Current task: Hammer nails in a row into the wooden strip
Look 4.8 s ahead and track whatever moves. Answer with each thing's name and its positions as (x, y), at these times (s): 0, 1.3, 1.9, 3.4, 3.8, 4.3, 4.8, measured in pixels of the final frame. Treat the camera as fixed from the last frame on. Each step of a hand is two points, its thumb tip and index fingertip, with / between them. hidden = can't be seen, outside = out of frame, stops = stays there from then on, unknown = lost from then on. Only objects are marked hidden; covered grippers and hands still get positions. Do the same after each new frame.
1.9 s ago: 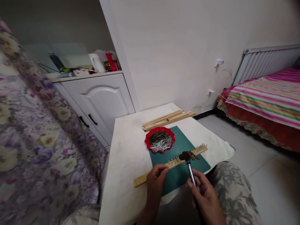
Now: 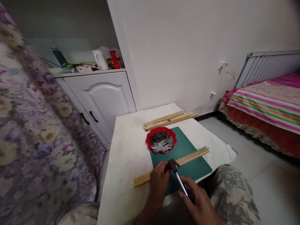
claw hammer: (179, 178) (187, 172) (187, 172) (190, 175) (193, 173) (192, 173) (180, 176)
steel nail: hidden hidden hidden (179, 189) (167, 166) stops
left hand: (169, 167)/(171, 171) (161, 157)/(163, 157) (160, 147)/(161, 149) (182, 191)/(182, 194) (167, 167)/(167, 170) (167, 165)/(170, 167) (168, 166)/(170, 168)
right hand: (180, 191)/(176, 180) (189, 187)/(185, 176) (190, 186)/(185, 177) (187, 187)/(188, 176) (190, 185)/(190, 175) (189, 185)/(189, 176) (180, 187)/(177, 178)

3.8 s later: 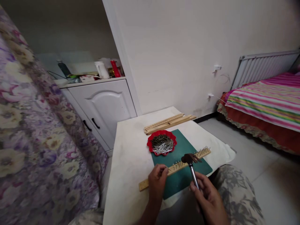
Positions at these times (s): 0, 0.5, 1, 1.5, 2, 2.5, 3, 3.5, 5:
claw hammer: (193, 173) (192, 173) (181, 177) (178, 176) (182, 175) (189, 174) (190, 173) (190, 173) (193, 175)
left hand: (168, 169)/(168, 172) (168, 167)/(171, 169) (169, 169)/(172, 170) (169, 169)/(170, 172) (169, 169)/(172, 170) (160, 160)/(162, 158) (159, 151)/(160, 152) (159, 149)/(160, 152) (184, 191)/(184, 191)
right hand: (191, 184)/(190, 175) (190, 184)/(190, 176) (181, 187)/(178, 179) (179, 188)/(175, 179) (183, 184)/(179, 175) (189, 185)/(188, 177) stops

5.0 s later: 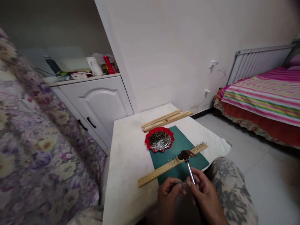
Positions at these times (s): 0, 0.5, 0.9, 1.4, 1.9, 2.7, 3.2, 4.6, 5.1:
claw hammer: (190, 170) (189, 170) (189, 171) (182, 174) (178, 176) (186, 171) stops
steel nail: (181, 183) (167, 164) (168, 165) (168, 164) (167, 167) (168, 165) hidden hidden hidden
left hand: (181, 185)/(182, 186) (166, 165)/(169, 167) (167, 165)/(170, 167) (168, 166)/(171, 167) (167, 168)/(169, 171) (168, 167)/(170, 168) (157, 150)/(159, 150) (159, 147)/(160, 148) (176, 182)/(179, 186)
right hand: (186, 179)/(186, 171) (187, 179)/(186, 172) (187, 180)/(186, 172) (182, 185)/(179, 175) (179, 187)/(175, 178) (186, 182)/(183, 171) (188, 182)/(185, 174) (189, 180)/(185, 173) (187, 182)/(184, 173)

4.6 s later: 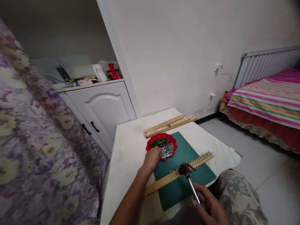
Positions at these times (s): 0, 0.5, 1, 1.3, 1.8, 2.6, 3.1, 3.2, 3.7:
claw hammer: (191, 184) (191, 185) (194, 186) (193, 189) (192, 189) (189, 189) (176, 190) stops
steel nail: hidden (182, 198) (185, 203) (184, 204) (166, 177) (167, 175) (166, 177) stops
left hand: (161, 156)/(162, 156) (178, 198)/(182, 203) (183, 208)/(182, 207) (184, 206)/(184, 206) (166, 177)/(168, 179) (167, 177)/(170, 178) (166, 179)/(169, 181) stops
right hand: (193, 198)/(188, 188) (190, 201)/(188, 188) (191, 200)/(191, 189) (190, 201)/(190, 189) (190, 202)/(189, 189) (189, 202)/(187, 190) (177, 204)/(173, 192) stops

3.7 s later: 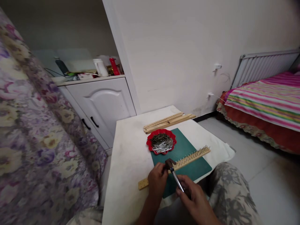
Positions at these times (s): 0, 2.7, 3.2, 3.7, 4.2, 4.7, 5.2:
claw hammer: (176, 178) hidden hidden (187, 179) (194, 179) (194, 181) (196, 178)
steel nail: hidden hidden hidden (159, 152) (186, 195) (186, 192) (171, 166)
left hand: (166, 168)/(168, 171) (156, 150)/(158, 151) (157, 150)/(159, 151) (159, 154)/(161, 156) (187, 201)/(187, 198) (182, 189)/(181, 190) (171, 167)/(173, 169)

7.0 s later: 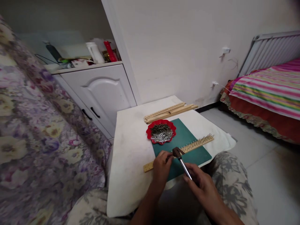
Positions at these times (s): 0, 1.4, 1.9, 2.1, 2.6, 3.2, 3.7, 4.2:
claw hammer: (183, 165) (187, 168) (188, 166) (190, 166) (188, 168) (191, 167) (189, 166) (176, 163)
steel nail: hidden hidden (183, 180) (181, 181) (176, 175) (168, 154) stops
left hand: (171, 158)/(174, 158) (158, 138)/(159, 138) (181, 185)/(186, 188) (183, 184)/(182, 180) (175, 171)/(175, 174) (168, 154)/(169, 155) (168, 155)/(169, 155) (166, 156)/(168, 159)
right hand: (185, 177)/(181, 166) (186, 179)/(183, 169) (187, 177)/(187, 168) (188, 176)/(188, 168) (187, 178)/(186, 168) (189, 175)/(188, 167) (188, 175)/(187, 167) (178, 173)/(173, 163)

